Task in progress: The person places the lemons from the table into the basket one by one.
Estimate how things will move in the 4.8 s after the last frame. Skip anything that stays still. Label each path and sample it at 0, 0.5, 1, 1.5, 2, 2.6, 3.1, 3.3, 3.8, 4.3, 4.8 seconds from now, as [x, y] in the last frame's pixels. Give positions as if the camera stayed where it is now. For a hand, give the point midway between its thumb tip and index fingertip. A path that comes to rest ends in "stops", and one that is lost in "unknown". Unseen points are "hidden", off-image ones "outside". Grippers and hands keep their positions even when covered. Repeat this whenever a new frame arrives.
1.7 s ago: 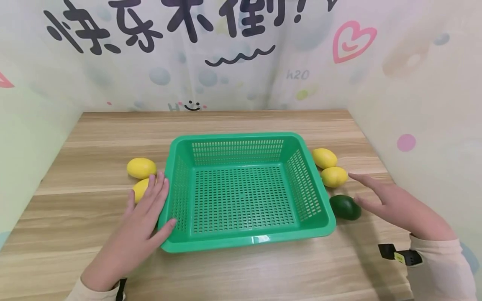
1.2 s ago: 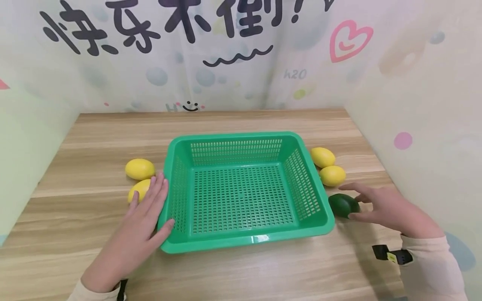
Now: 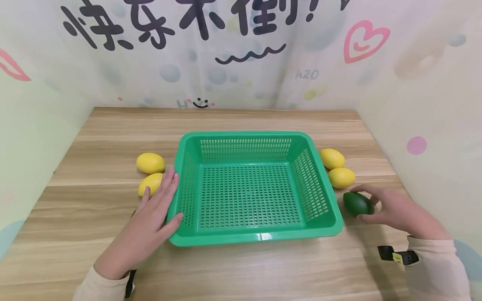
dark green lemon: [359, 205] [366, 195] [365, 187] [361, 173] [350, 166] [339, 162] [331, 162] [328, 161] [324, 158] [317, 157] [318, 153]
right hand: [352, 207] [360, 197] [359, 190] [357, 177] [346, 170] [335, 166] [327, 166] [324, 164] [320, 162] [312, 161] [313, 158]

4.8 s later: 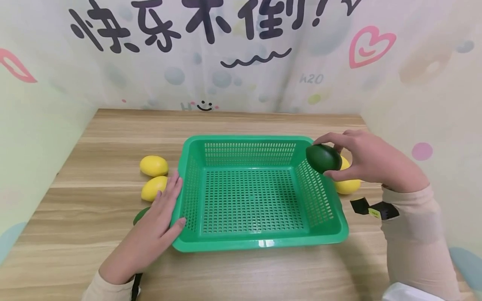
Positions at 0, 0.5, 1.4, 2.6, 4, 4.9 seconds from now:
dark green lemon: [324, 159] [318, 157] [307, 151] [297, 156] [281, 151] [264, 151]
right hand: [318, 163] [313, 161] [302, 154] [293, 159] [279, 155] [261, 153]

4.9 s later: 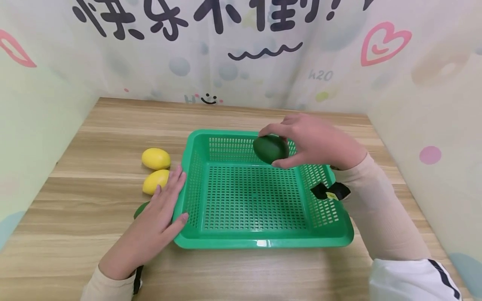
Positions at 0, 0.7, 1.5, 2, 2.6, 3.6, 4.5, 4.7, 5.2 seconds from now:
dark green lemon: [270, 149] [263, 150] [255, 150] [251, 150] [248, 147] [241, 146] [233, 155] [231, 158] [231, 162]
right hand: [267, 151] [259, 153] [250, 154] [246, 155] [244, 151] [237, 151] [229, 159] [228, 162] [227, 167]

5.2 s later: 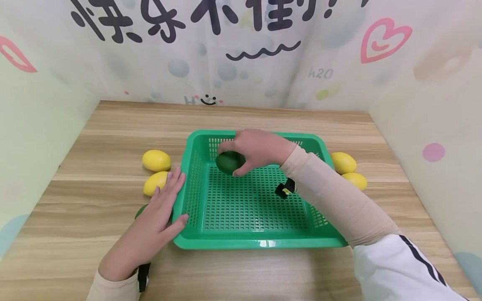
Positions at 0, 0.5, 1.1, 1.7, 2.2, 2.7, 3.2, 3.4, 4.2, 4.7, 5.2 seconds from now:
dark green lemon: [230, 163] [229, 169] [229, 173] [224, 172] stops
right hand: [227, 167] [225, 172] [224, 174] [221, 174] [220, 174] [219, 174] [218, 175] [219, 173] [232, 162] [243, 153] [256, 153]

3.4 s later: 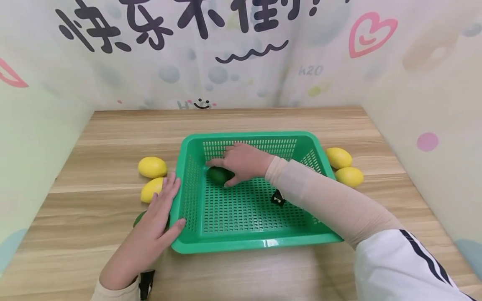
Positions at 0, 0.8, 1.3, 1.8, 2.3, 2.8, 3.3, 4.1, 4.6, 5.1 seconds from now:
right hand: [215, 176] [227, 164] [237, 154] [250, 153] [273, 148] [287, 149] [300, 153] [314, 158] [324, 159] [334, 165]

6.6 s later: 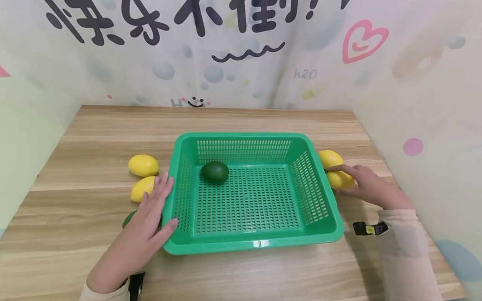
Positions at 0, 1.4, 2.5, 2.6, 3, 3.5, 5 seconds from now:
yellow lemon: [340, 180] [342, 178] [350, 169] [351, 168] [353, 162] [349, 157] [341, 147]
right hand: [333, 182] [336, 177] [342, 169] [343, 169] [345, 162] [341, 157] [334, 148]

